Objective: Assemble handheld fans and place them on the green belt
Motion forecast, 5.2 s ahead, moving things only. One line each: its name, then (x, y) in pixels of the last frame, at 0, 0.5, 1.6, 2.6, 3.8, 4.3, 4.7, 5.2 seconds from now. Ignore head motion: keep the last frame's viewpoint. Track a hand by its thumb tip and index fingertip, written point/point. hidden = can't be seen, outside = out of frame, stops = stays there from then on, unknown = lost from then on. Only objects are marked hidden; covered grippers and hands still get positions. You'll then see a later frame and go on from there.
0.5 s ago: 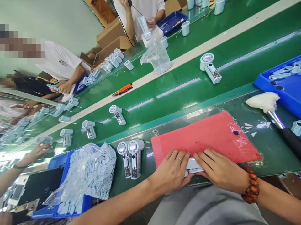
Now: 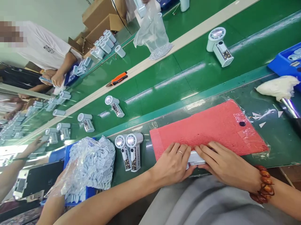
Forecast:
light blue handheld fan: (194, 157) (194, 156) (196, 140) (185, 141) (193, 147) (199, 144) (195, 141) (192, 143)
hammer with white padded head: (289, 108) (289, 108) (249, 148) hidden (267, 112) (274, 115) (292, 133) (298, 173)
light blue cover plate with black circle: hidden hidden (205, 134) (198, 136) hidden (201, 143) (203, 139) (203, 140)
left hand: (198, 167)/(192, 148) (197, 164)/(191, 149) (197, 144)/(193, 129) (182, 137)/(196, 119) (182, 143)/(186, 142) (192, 145)/(194, 131) (198, 142)/(197, 127) (194, 142)/(194, 129)
right hand: (199, 163)/(194, 148) (198, 162)/(193, 149) (268, 180)/(267, 157) unknown

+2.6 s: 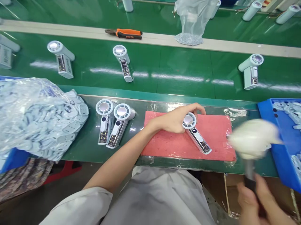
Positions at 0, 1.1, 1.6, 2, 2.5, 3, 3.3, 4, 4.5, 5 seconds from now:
light blue handheld fan: (196, 133) (196, 141) (207, 140) (206, 136) (200, 137) (201, 143) (200, 146) (201, 139) (221, 74) (231, 74)
light blue handheld fan: (123, 63) (123, 63) (123, 63) (123, 63) (123, 63) (123, 63) (123, 63) (123, 63) (149, 65) (172, 92)
hammer with white padded head: hidden (254, 134) (252, 138) (260, 153) (261, 180) (256, 149) stops
light blue cover plate with black circle: (197, 134) hidden (202, 141) (202, 138) (199, 139) (197, 145) (197, 144) (199, 143) (216, 107) (232, 75)
left hand: (183, 130)/(206, 118) (178, 135)/(185, 135) (189, 140)/(199, 129) (196, 139)/(202, 126) (190, 138)/(197, 127) (185, 139)/(193, 137) (181, 143)/(184, 145) (189, 140)/(198, 131) (143, 72)/(155, 66) (166, 91)/(187, 85)

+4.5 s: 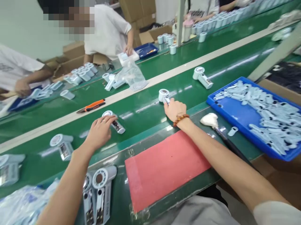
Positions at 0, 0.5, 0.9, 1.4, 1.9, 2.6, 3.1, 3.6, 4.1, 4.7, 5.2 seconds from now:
light blue handheld fan: (114, 122) (134, 138) (179, 159) (176, 163) (172, 165) (173, 166) (183, 181) (186, 178) stops
light blue cover plate with black circle: (171, 130) (169, 101) stops
light blue cover plate with black circle: hidden hidden hidden (190, 173) (179, 164) (177, 166) (186, 185) hidden hidden hidden hidden
left hand: (112, 130)/(120, 119) (131, 139)/(141, 127) (182, 166)/(186, 152) (184, 174)/(185, 170) (173, 174)/(171, 160) (173, 170)/(173, 161) (182, 187)/(179, 173) (182, 187)/(180, 167) (183, 187)/(181, 169) (183, 186)/(181, 171) (186, 188)/(182, 169)
right hand: (165, 107)/(171, 105) (236, 107)/(232, 109) (262, 118)/(260, 121) (192, 178)/(195, 179) (183, 166)/(179, 163) (179, 165)/(177, 169) (186, 185)/(181, 167) (186, 186)/(181, 173) (185, 186)/(182, 174) (188, 181)/(181, 171) (187, 185)/(183, 171)

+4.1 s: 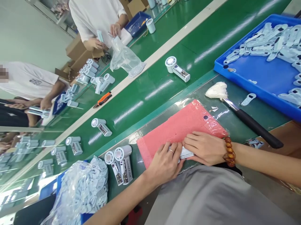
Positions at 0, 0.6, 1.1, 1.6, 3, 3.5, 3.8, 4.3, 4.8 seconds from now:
light blue handheld fan: (185, 153) (185, 153) (185, 152) (181, 150) (139, 90) (141, 88) stops
light blue handheld fan: (102, 127) (102, 127) (102, 127) (102, 127) (102, 127) (106, 121) (141, 123) (185, 143) (175, 143)
light blue cover plate with black circle: hidden hidden hidden hidden hidden hidden hidden (195, 143) (185, 140)
left hand: (184, 158)/(182, 144) (184, 157)/(182, 145) (187, 158)/(183, 144) (183, 154)/(178, 136) (140, 88)/(136, 87) (111, 122)/(114, 120) (143, 129)/(144, 116) (184, 149)/(182, 135) (189, 149)/(185, 151)

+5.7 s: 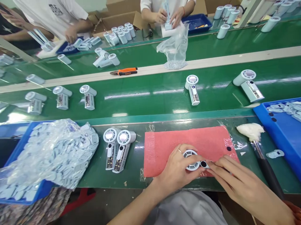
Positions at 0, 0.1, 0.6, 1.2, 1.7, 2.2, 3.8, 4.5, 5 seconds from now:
light blue handheld fan: (202, 164) (202, 164) (208, 171) (207, 181) (208, 182) (210, 181) (221, 167) (189, 112) (174, 88)
light blue cover plate with black circle: (206, 165) (206, 165) (209, 172) hidden hidden hidden (222, 171) hidden hidden
left hand: (206, 169)/(205, 161) (207, 170)/(205, 162) (205, 177)/(204, 173) (202, 188)/(201, 168) (201, 186)/(201, 168) (201, 185)/(202, 167) (229, 169)/(210, 149) unknown
right hand: (220, 172)/(208, 168) (223, 175)/(208, 170) (207, 179)/(206, 167) (208, 187)/(203, 174) (207, 185)/(202, 172) (209, 186)/(205, 168) (220, 184)/(209, 164) outside outside

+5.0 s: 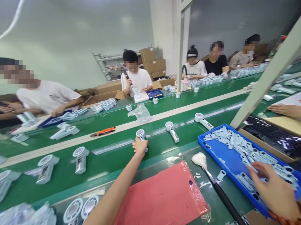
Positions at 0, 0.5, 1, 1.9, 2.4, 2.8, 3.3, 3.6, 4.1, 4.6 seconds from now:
light blue handheld fan: (142, 140) (148, 137) stops
light blue handheld fan: (81, 159) (108, 165) (138, 171) (167, 201) (178, 194) (169, 207) (171, 221) (171, 224) outside outside
light blue cover plate with black circle: (249, 166) (255, 174) (235, 179) (171, 201) hidden hidden hidden hidden hidden hidden
right hand: (250, 171)/(254, 168) (255, 173)/(259, 177) (232, 182)/(234, 178) (169, 201)/(171, 208) (164, 206)/(168, 194) (166, 216)/(172, 204) outside/(170, 215) outside/(171, 212) outside/(169, 211) outside/(173, 205)

